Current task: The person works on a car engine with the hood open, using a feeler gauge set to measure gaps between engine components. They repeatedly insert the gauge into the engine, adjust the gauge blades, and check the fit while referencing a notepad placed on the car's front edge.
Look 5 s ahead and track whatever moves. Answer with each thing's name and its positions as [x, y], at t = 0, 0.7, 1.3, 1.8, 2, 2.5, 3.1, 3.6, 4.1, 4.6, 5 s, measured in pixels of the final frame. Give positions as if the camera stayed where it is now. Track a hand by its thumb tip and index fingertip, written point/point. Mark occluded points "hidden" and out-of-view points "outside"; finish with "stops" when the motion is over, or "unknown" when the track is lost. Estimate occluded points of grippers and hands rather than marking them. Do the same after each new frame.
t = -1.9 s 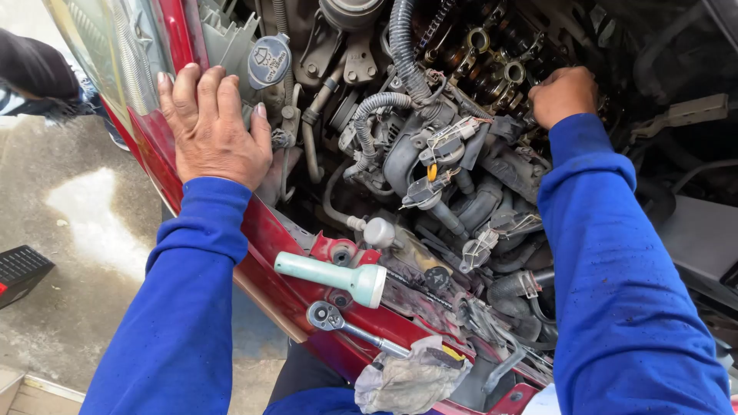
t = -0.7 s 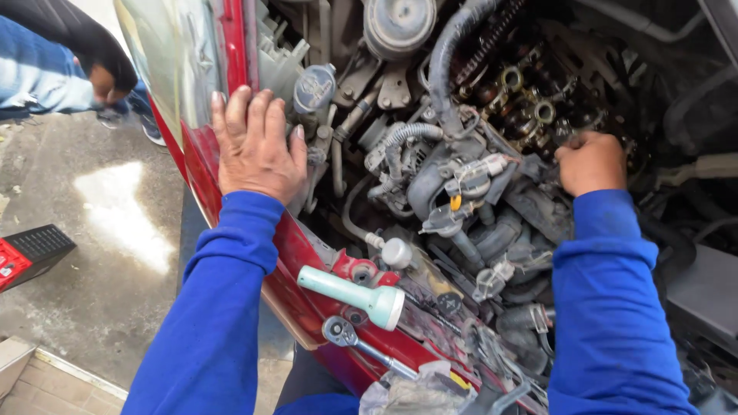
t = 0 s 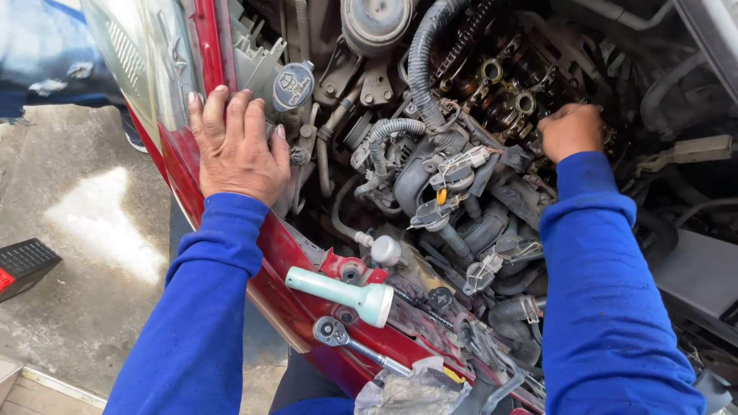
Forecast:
metal feeler gauge set: [535, 142] [577, 193] outside outside outside outside outside outside outside outside outside
left hand: [278, 130]/[260, 104] [282, 135]/[265, 107] outside outside outside outside outside outside outside outside outside
right hand: [542, 124]/[546, 125] [578, 197]/[583, 187] outside outside outside outside outside outside outside outside outside

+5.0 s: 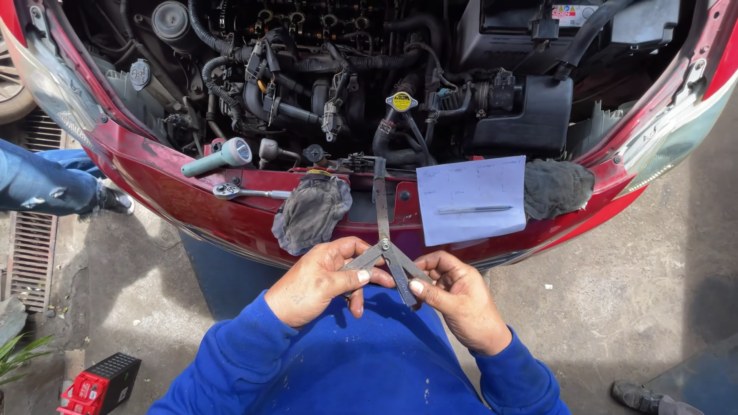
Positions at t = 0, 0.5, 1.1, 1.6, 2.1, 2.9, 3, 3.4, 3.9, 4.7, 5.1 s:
metal feeler gauge set: [385, 252] [363, 255] [364, 259] [353, 264] [356, 248] [370, 269] [372, 268] [374, 274] [370, 282] [363, 276] [362, 277]
left hand: [379, 274]/[382, 268] [355, 289]/[377, 268] [370, 281]/[388, 282] [360, 270]/[357, 310] [369, 256]/[358, 289] [372, 285]/[367, 306] [375, 287]/[369, 309] [376, 297]/[371, 317] [371, 305]/[363, 325] [361, 296]/[352, 317] [360, 297]/[352, 318]
right hand: [411, 285]/[412, 271] [409, 286]/[411, 276] [416, 276]/[428, 265] [397, 283]/[404, 270] [415, 268]/[426, 241] [402, 249]/[401, 259] [404, 255]/[403, 260] [402, 259]/[398, 253] [397, 259]/[391, 262] [393, 266]/[385, 251] [392, 256]/[385, 252]

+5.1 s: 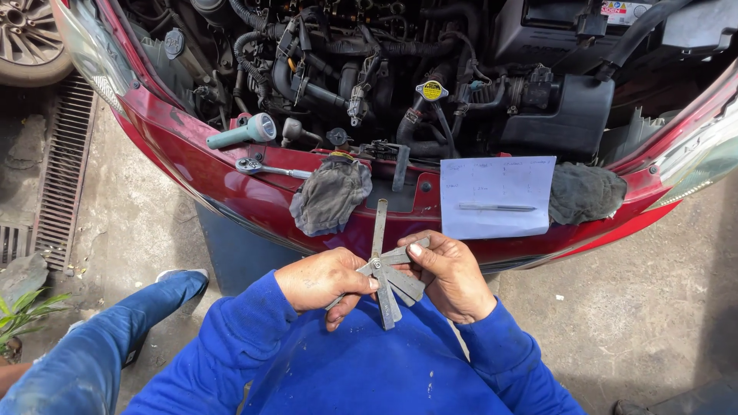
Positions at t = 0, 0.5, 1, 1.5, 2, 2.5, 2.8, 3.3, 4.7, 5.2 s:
metal feeler gauge set: [379, 265] [377, 253] [377, 250] [380, 255] [379, 253] [382, 256] [382, 251] [385, 249] [377, 260] [377, 260]
left hand: [376, 285]/[367, 304] [375, 270]/[374, 288] [376, 271]/[376, 287] [379, 278]/[374, 294] [378, 276]/[375, 291] [384, 279]/[381, 295] [381, 273]/[382, 288] [388, 265]/[384, 286] [378, 270]/[377, 301] [373, 273]/[393, 294]
right hand: [412, 247]/[404, 243] [401, 258]/[396, 274] [422, 243]/[416, 243] [416, 246]/[413, 244] [406, 254]/[408, 262] [411, 260]/[424, 214] [415, 245]/[417, 268] [410, 258]/[418, 235] [409, 254]/[409, 237] [409, 258]/[411, 239]

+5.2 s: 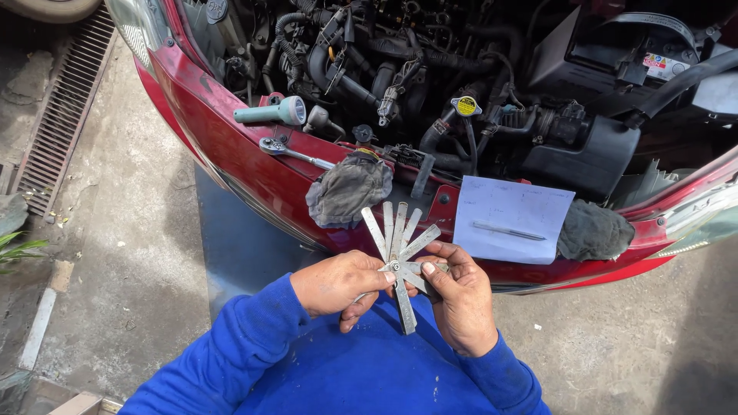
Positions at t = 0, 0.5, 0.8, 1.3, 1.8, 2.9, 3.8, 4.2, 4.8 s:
metal feeler gauge set: [395, 263] [396, 263] [394, 264] [394, 262] [392, 264] [385, 254] [367, 249] [333, 244] [361, 91]
left hand: [394, 276]/[407, 300] [391, 270]/[387, 288] [377, 234]/[390, 248] [375, 232]/[389, 241] [394, 254]/[405, 255] [381, 243]/[388, 264] [368, 244]/[371, 235] [334, 243]/[337, 232] [316, 144]/[288, 74]
right hand: [426, 266]/[430, 248] [426, 265]/[430, 246] [424, 264]/[429, 245] [426, 264]/[430, 242] [426, 263]/[425, 238] [422, 255]/[429, 262] [373, 283]/[385, 244] [336, 274]/[348, 222] [361, 74]/[364, 61]

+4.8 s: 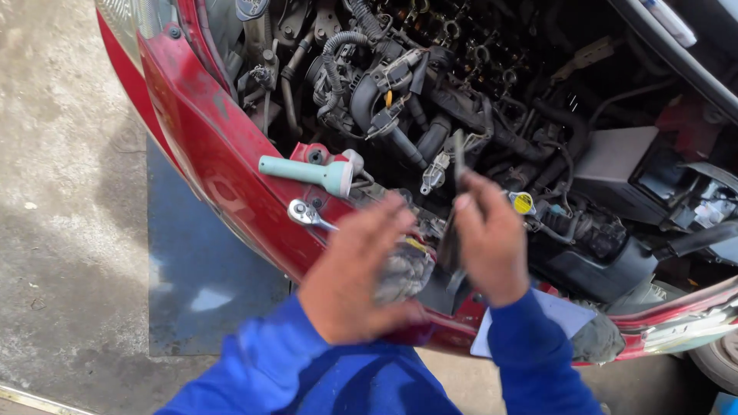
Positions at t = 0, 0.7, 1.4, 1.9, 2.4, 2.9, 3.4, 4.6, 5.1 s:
metal feeler gauge set: [454, 213] [477, 71] [469, 65] [465, 61] [466, 68] [465, 68] [464, 59] [464, 59] [478, 65]
left hand: [412, 305]/[398, 214] [265, 73]/[233, 36] [267, 73]/[233, 36] [267, 74]/[233, 37] [268, 76]/[235, 35] [266, 79]/[234, 38] stops
right hand: [463, 199]/[463, 173] [479, 52]/[482, 55] [471, 44]/[474, 47] [466, 38]/[472, 38] [469, 46]/[473, 46] [466, 47]/[470, 49] [463, 41]/[468, 43] [463, 39]/[471, 40] [478, 43]/[483, 44]

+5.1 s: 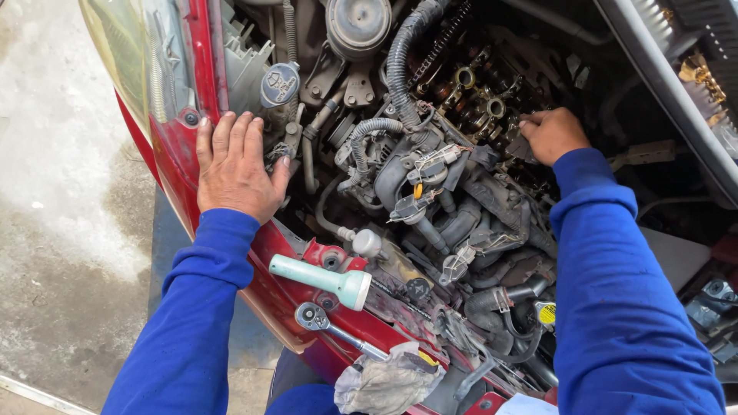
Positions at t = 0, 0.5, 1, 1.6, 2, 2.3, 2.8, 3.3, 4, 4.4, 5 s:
metal feeler gauge set: [519, 144] [512, 150] [505, 140] [502, 133] [504, 137] [506, 138] [508, 137] [508, 137] [517, 185] [498, 395] outside
left hand: [286, 164]/[257, 121] [286, 161]/[257, 122] [285, 161]/[257, 122] [285, 161]/[256, 122] [284, 161]/[256, 122] [282, 162]/[254, 121] [283, 163]/[256, 122] [283, 163]/[257, 122] [282, 161]/[257, 120] [332, 296]/[319, 264] [391, 413]/[394, 399]
right hand: [522, 124]/[527, 121] [517, 126]/[519, 122] [511, 119]/[517, 117] [508, 114]/[511, 113] [504, 118]/[508, 115] [506, 120]/[510, 118] [508, 119]/[511, 116] [510, 120]/[516, 117] [524, 161]/[526, 154] [502, 386]/[515, 373] outside

